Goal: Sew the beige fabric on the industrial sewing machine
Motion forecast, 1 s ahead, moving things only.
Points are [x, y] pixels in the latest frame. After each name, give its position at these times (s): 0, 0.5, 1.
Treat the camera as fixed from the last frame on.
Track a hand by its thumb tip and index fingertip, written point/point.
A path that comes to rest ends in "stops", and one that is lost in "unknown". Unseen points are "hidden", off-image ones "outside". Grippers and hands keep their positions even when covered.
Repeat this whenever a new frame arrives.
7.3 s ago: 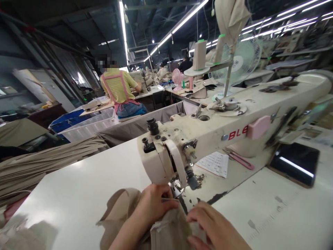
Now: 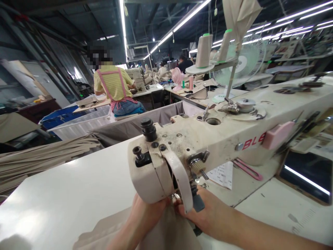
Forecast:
beige fabric piece: [151, 233] [151, 232] [133, 245]
right hand: [180, 209]/[180, 217] [182, 210]/[184, 223] outside/[185, 221]

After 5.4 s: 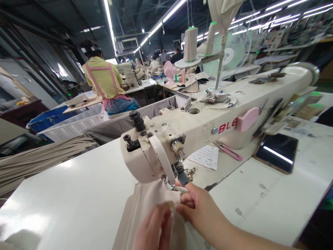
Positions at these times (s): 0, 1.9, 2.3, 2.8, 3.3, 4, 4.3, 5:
beige fabric piece: [151, 215] [143, 199] [138, 190] [132, 196] [136, 212] [132, 213] [130, 214] [120, 213]
left hand: [168, 207]/[173, 198] [167, 226]/[173, 219] [162, 202]/[168, 194] [152, 197]/[152, 187] unknown
right hand: [178, 207]/[172, 187] [181, 217]/[173, 223] [181, 203]/[167, 199] [192, 222]/[178, 200] [177, 200]/[182, 201] [174, 211]/[166, 195] [176, 207]/[166, 195] [178, 204]/[168, 198]

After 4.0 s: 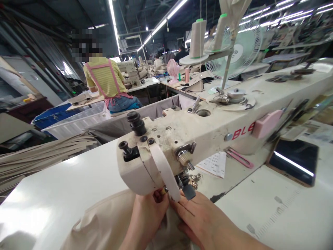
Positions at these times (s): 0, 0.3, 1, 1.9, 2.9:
beige fabric piece: [130, 224] [127, 226] [116, 225] [113, 224] [114, 215]
right hand: [176, 224]/[167, 204] [178, 220]/[167, 205] [181, 216]/[169, 208] [189, 225]/[172, 218] [187, 223]/[172, 210]

